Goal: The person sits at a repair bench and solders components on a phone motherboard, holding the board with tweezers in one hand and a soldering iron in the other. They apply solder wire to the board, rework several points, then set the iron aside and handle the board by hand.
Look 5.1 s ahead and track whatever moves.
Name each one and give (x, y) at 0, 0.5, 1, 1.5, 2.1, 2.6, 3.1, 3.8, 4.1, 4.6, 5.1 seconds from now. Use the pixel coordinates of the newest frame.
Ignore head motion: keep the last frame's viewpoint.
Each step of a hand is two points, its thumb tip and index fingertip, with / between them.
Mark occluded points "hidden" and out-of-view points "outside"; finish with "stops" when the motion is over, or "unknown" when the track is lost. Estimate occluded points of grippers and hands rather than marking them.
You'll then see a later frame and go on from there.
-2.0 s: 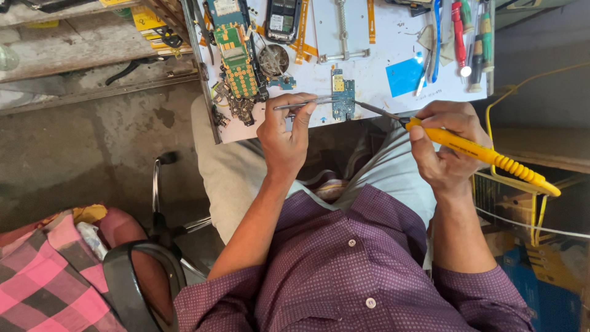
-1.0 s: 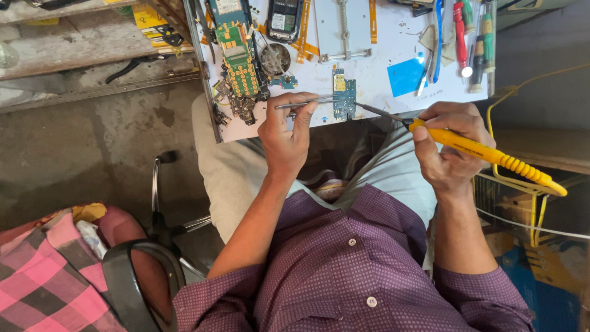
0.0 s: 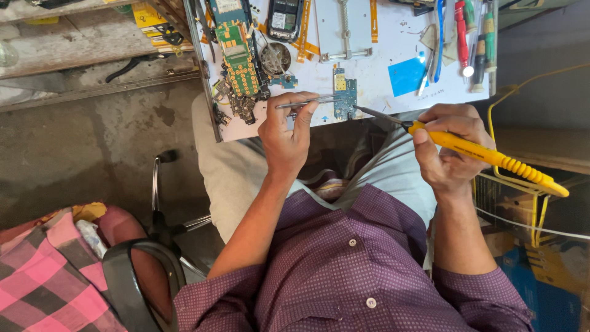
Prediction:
yellow soldering iron: (463, 147) (463, 146) (463, 144) (464, 142) (467, 139) (465, 139) (465, 138) (466, 135) (473, 118) (474, 122) (473, 125)
right hand: (413, 128)/(434, 122) (413, 127)/(434, 122) (412, 126)/(433, 120) (414, 126)/(432, 119) (418, 127)/(438, 120) (415, 126)/(434, 121) (415, 127)/(434, 118) (417, 121)/(437, 117) (422, 112)/(441, 104) stops

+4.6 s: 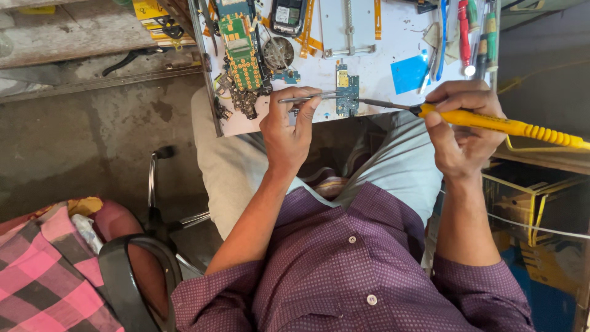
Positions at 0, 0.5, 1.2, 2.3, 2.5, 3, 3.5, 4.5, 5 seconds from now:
right hand: (427, 113)/(446, 103) (425, 114)/(444, 105) (421, 111)/(441, 104) (417, 113)/(434, 106) (419, 114)/(438, 107) (415, 111)/(435, 109) stops

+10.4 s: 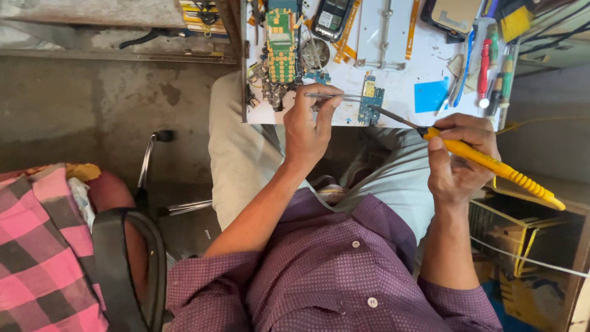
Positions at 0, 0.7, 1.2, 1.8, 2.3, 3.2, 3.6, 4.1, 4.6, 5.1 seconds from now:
yellow soldering iron: (468, 152) (467, 149) (467, 149) (467, 148) (466, 149) (468, 148) (455, 165) stops
right hand: (430, 137)/(446, 135) (431, 134)/(447, 133) (430, 134)/(447, 133) (431, 132)/(448, 133) (429, 133)/(447, 133) (430, 132)/(448, 132) (421, 143)/(435, 142) stops

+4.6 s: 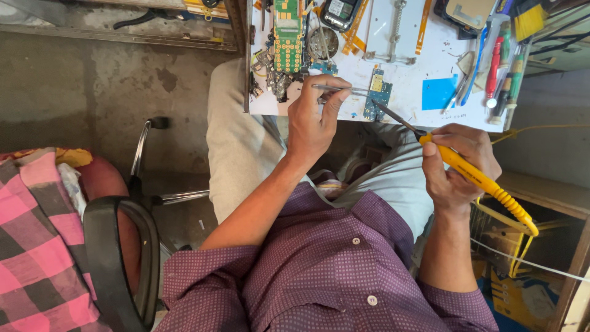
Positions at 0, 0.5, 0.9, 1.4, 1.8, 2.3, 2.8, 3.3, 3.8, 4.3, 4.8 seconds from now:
yellow soldering iron: (458, 163) (459, 161) (469, 169) stops

